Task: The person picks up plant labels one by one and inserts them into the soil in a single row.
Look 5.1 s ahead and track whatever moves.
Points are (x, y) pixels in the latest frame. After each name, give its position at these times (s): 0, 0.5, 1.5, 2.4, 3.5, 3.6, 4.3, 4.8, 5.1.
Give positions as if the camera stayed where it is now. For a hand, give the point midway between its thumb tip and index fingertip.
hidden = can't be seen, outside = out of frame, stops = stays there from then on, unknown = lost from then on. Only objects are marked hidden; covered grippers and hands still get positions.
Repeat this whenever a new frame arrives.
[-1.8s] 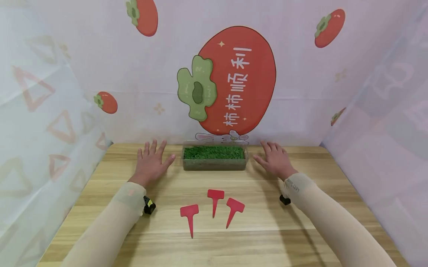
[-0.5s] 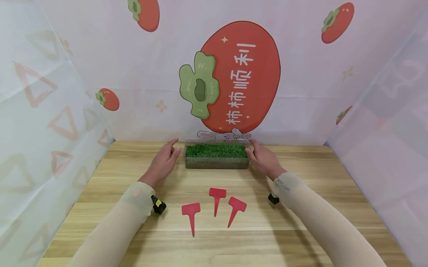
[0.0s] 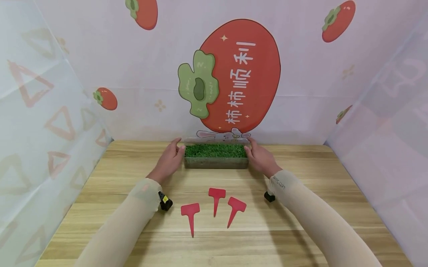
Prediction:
clear rectangular planter with green grass: (216, 154) (216, 155) (217, 154) (217, 156) (216, 162) stops
left hand: (179, 141) (183, 144) (182, 144) (182, 145) (180, 151) stops
right hand: (244, 143) (244, 142) (244, 143) (244, 144) (245, 150) stops

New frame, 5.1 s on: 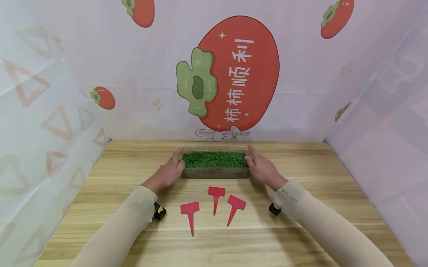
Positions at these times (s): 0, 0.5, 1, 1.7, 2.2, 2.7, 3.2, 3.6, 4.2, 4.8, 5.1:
red T-shaped plant label: (235, 207) (235, 207) (235, 207) (235, 207) (235, 207) (235, 206) (235, 205) (236, 200) (239, 176) (240, 157) (241, 152)
right hand: (244, 150) (238, 168) (231, 190) (228, 206) (227, 203) (228, 202) (229, 197) (232, 192) (236, 170) (238, 152) (239, 147)

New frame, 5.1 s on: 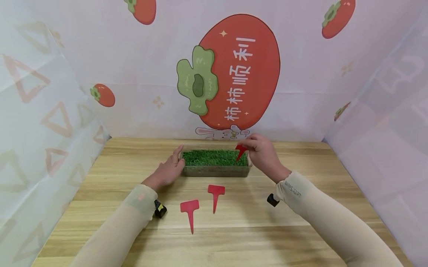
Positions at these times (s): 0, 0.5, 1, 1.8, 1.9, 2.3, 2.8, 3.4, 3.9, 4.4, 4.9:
right hand: (239, 145) (238, 146) (236, 151) (234, 151) (234, 152) (234, 149) (222, 168) (206, 200) (206, 201) (205, 201) (206, 196)

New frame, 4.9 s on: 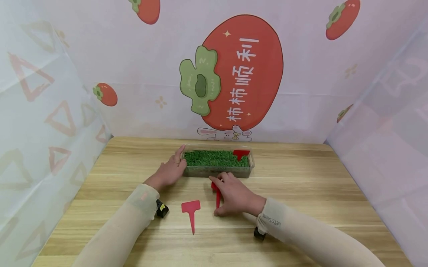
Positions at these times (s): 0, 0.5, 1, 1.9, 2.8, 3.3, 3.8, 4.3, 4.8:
red T-shaped plant label: (218, 193) (220, 184) (222, 179) (227, 164) (221, 151) stops
right hand: (208, 196) (209, 188) (210, 187) (222, 159) (218, 147) (216, 148) (215, 149) (213, 152) (212, 151)

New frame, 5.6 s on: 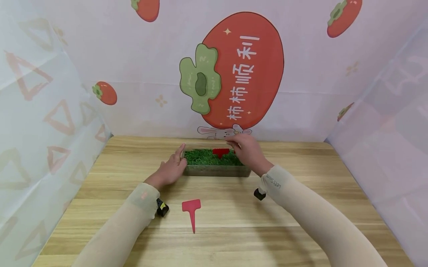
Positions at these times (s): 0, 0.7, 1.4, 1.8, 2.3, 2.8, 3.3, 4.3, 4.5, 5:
red T-shaped plant label: (191, 211) (191, 211) (191, 211) (191, 211) (192, 211) (192, 210) (195, 201) (201, 170) (201, 163) (200, 148)
right hand: (222, 143) (200, 175) (182, 218) (181, 217) (182, 217) (182, 213) (188, 195) (196, 166) (196, 159) (197, 143)

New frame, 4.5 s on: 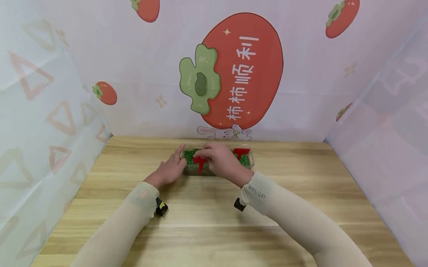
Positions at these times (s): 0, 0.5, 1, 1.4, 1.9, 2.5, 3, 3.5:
red T-shaped plant label: (201, 162) (200, 148) (199, 149) (198, 152) stops
right hand: (196, 158) (196, 143) (195, 145) (193, 148) (192, 149) (192, 149) (190, 150) (188, 151)

